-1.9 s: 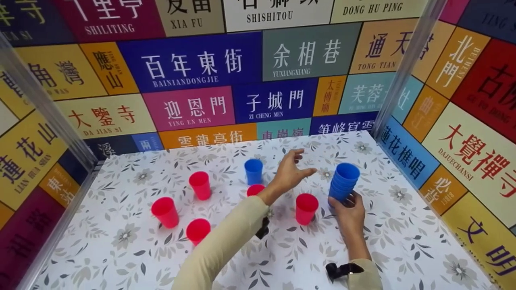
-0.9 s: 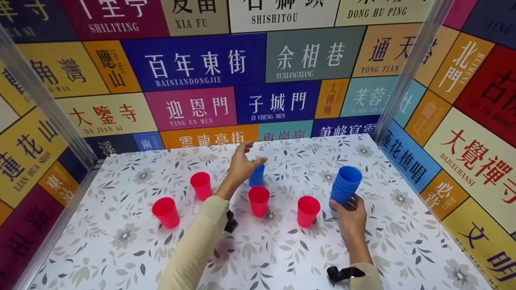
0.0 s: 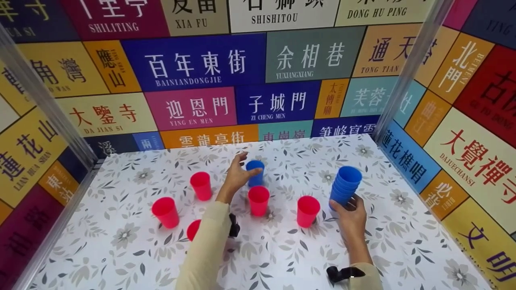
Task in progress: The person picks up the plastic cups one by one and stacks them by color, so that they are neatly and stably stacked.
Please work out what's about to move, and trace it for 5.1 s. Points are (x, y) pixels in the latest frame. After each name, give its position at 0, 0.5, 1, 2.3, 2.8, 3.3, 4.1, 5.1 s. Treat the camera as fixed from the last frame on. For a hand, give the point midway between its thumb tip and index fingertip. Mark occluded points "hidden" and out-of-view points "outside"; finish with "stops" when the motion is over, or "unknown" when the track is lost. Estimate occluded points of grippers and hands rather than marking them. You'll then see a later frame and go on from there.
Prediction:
blue plastic cup: (256, 172) (256, 172) (255, 172) (270, 159) (289, 155) (309, 154) (343, 153) (349, 168)
left hand: (260, 156) (260, 160) (261, 165) (277, 151) (297, 145) (316, 142) (348, 140) (356, 159)

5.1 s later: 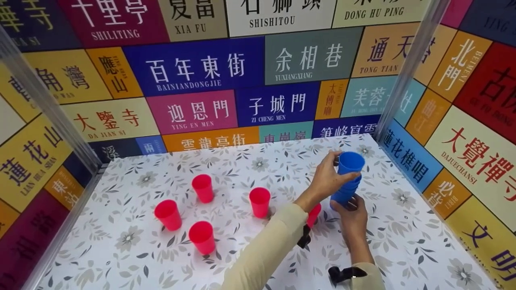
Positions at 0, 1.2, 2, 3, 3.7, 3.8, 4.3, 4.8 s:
left hand: (356, 159) (322, 169) (267, 181) (163, 192) (170, 200) (171, 201) stops

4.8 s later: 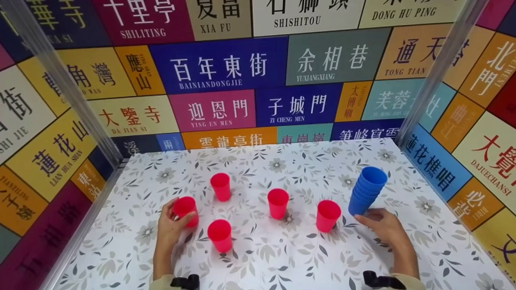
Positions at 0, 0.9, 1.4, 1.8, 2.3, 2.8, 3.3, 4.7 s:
red plastic cup: (327, 216) (327, 216) (328, 216) (326, 211) (315, 196) (279, 184) (240, 165) (182, 190)
right hand: (366, 208) (344, 201) (336, 204) (333, 203) (322, 188) (285, 173) (245, 154) (184, 182)

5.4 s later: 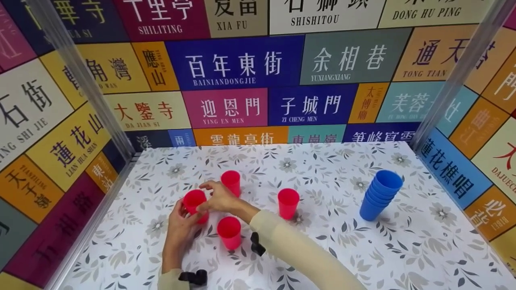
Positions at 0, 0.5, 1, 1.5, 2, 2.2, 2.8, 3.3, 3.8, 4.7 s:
red plastic cup: (230, 232) (230, 232) (230, 232) (230, 232) (230, 232) (230, 232) (229, 233) (225, 227) (222, 221) (207, 190)
right hand: (203, 194) (213, 192) (236, 200) (238, 210) (235, 219) (235, 222) (234, 223) (229, 216) (225, 210) (210, 178)

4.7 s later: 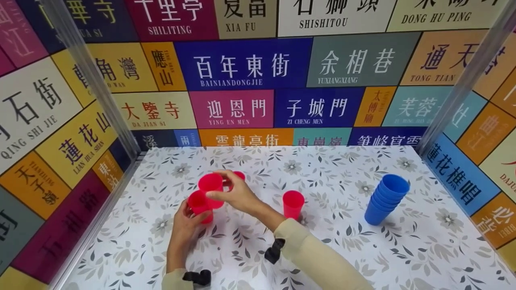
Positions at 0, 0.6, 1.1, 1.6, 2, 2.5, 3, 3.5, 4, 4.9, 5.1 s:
red plastic cup: (212, 190) (199, 182) (198, 191) (200, 201) stops
right hand: (216, 179) (204, 170) (203, 179) (204, 189) (206, 191) (213, 190) (231, 194) (258, 192) (284, 185) (305, 185) (304, 188)

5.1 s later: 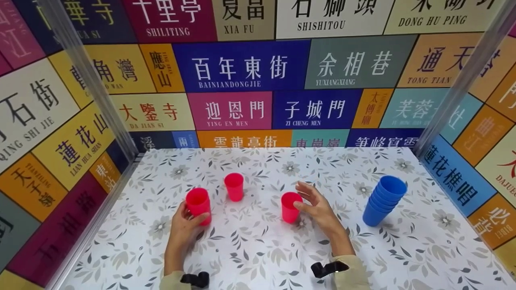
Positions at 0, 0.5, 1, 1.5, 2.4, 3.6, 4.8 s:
red plastic cup: (291, 207) (291, 207) (291, 208) (286, 204) (260, 205) (212, 176) (196, 193)
right hand: (302, 190) (297, 197) (296, 201) (292, 195) (267, 195) (218, 167) (202, 184)

